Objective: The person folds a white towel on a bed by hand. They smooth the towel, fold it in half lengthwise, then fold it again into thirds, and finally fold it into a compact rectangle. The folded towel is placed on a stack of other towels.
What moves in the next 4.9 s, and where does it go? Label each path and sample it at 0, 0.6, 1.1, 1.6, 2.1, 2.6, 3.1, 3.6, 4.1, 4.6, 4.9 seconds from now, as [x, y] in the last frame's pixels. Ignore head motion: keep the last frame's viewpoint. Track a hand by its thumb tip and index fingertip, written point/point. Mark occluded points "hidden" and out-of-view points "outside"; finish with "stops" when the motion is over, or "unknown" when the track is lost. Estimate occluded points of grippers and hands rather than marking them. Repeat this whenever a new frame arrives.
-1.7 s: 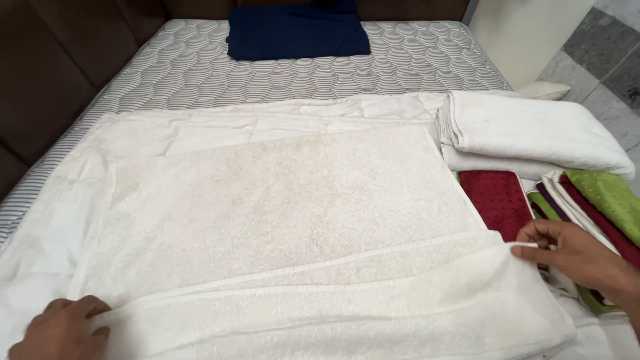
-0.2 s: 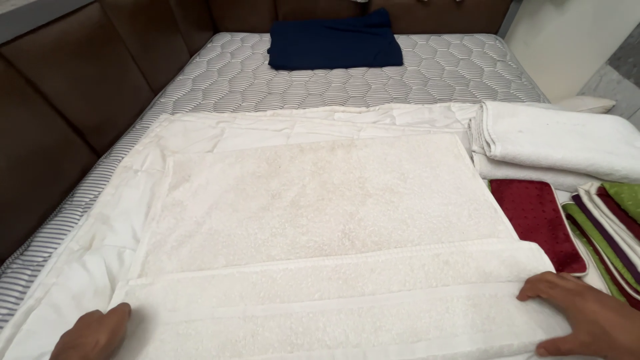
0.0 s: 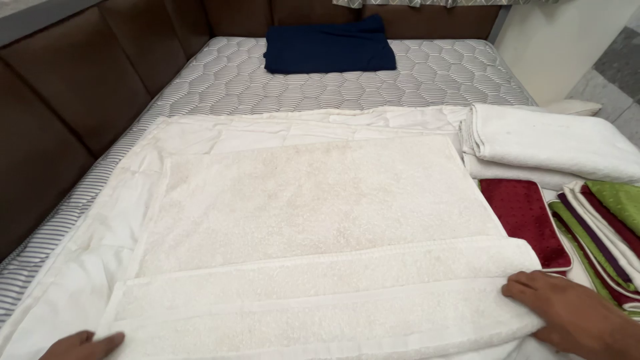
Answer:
white towel: [318, 255] [323, 230] [315, 195] [317, 201] [318, 198] [313, 196] [330, 225] [331, 232] [337, 233] [336, 223] [335, 218]
left hand: [121, 332]/[98, 343] [72, 321]/[87, 313] [73, 206]/[105, 231] [133, 221]/[118, 234] [128, 237]/[114, 249] [116, 232]/[101, 246] [127, 283]/[120, 279] [139, 266]/[105, 266] [148, 269]/[124, 274] [153, 254]/[131, 247] [177, 243]/[150, 221]
right hand: [536, 336]/[509, 289] [560, 231]/[554, 220] [512, 161]/[529, 153] [491, 200]/[507, 211] [484, 184]/[493, 190] [482, 186]/[495, 194] [503, 213]/[521, 224] [494, 219]/[519, 229] [505, 226]/[528, 236] [494, 210]/[518, 213] [471, 213]/[491, 194]

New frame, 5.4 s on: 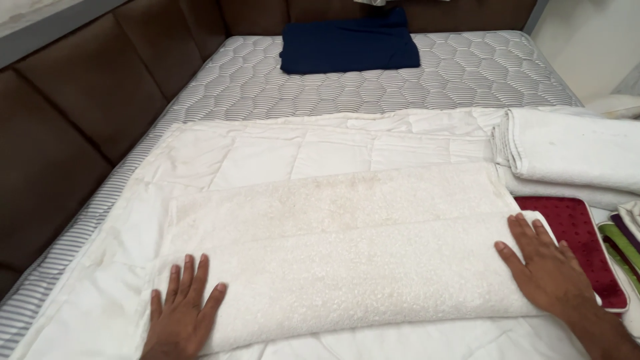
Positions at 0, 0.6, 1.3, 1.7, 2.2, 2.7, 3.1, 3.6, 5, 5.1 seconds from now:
left hand: [223, 287]/[200, 257] [232, 276]/[213, 248] [245, 267]/[234, 238] [220, 262]/[194, 240] [263, 267]/[240, 235] [349, 280]/[331, 241] [319, 279]/[291, 241] [367, 269]/[354, 234] [323, 262]/[314, 226] [306, 262]/[298, 229]
right hand: [498, 248]/[513, 218] [476, 251]/[493, 218] [481, 246]/[490, 218] [492, 244]/[515, 217] [446, 266]/[454, 226] [381, 276]/[384, 238] [394, 275]/[408, 235] [372, 267]/[372, 232] [420, 256]/[431, 222] [428, 257]/[436, 222]

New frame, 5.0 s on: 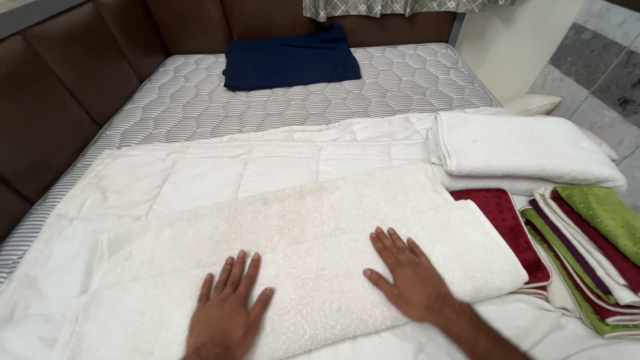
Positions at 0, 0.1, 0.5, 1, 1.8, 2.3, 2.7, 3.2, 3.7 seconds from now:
left hand: [271, 292]/[255, 256] [255, 293]/[245, 259] [197, 302]/[183, 270] [176, 297]/[159, 268] [147, 313]/[124, 283] [132, 315]/[103, 289] [139, 315]/[115, 289] [140, 323]/[125, 287] [149, 352]/[135, 321]
right hand: [368, 269]/[376, 232] [376, 269]/[381, 231] [398, 267]/[410, 229] [430, 243]/[435, 214] [436, 238]/[444, 209] [439, 240]/[452, 212] [442, 233]/[454, 209] [445, 252]/[450, 218] [456, 270]/[453, 232]

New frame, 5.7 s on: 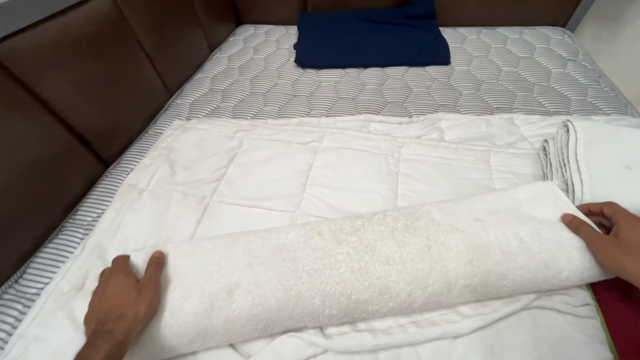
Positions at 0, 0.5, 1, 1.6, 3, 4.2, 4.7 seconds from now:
white towel: [365, 270] [366, 264] [394, 302] [413, 312] [404, 319] stops
left hand: [161, 257]/[129, 273] [165, 259]/[142, 286] [180, 259]/[134, 267] [261, 287]/[243, 251] outside/[429, 309] [279, 283]/[258, 244] [248, 279]/[228, 242]
right hand: [567, 219]/[586, 212] [543, 214]/[575, 226] outside [562, 284]/[569, 249] [537, 309]/[532, 265] [556, 294]/[571, 257] [595, 293]/[632, 262]

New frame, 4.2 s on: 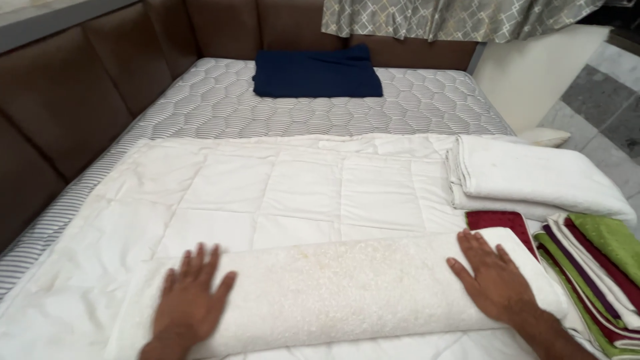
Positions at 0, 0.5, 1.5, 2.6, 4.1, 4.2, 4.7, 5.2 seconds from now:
left hand: [233, 276]/[214, 245] [204, 278]/[185, 248] [220, 276]/[199, 249] [288, 291]/[283, 250] [325, 281]/[313, 249] [340, 278]/[331, 248] [312, 285]/[301, 251] [270, 288]/[256, 255]
right hand: [452, 263]/[462, 236] [478, 260]/[501, 235] [469, 265]/[479, 240] [412, 286]/[405, 251] [348, 280]/[353, 247] [341, 277]/[341, 246] [367, 270]/[375, 240] [387, 273]/[397, 242]

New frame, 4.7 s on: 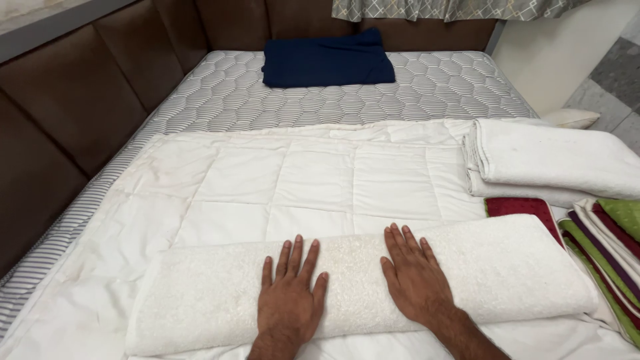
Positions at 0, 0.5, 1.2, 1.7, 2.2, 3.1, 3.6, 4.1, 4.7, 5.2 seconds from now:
left hand: [327, 276]/[315, 242] [284, 279]/[269, 246] [321, 292]/[320, 253] [281, 274]/[258, 243] [283, 276]/[260, 246] [309, 281]/[302, 248] [288, 273]/[274, 241] [271, 273]/[256, 241] [234, 282]/[232, 242] [227, 268]/[225, 239]
right hand: [383, 261]/[390, 231] [404, 264]/[414, 232] [391, 270]/[359, 243] [392, 273]/[367, 259] [387, 274]/[363, 244] [376, 273]/[361, 237] [390, 270]/[399, 235] [430, 266]/[444, 232] [460, 269]/[465, 233] [495, 249]/[483, 222]

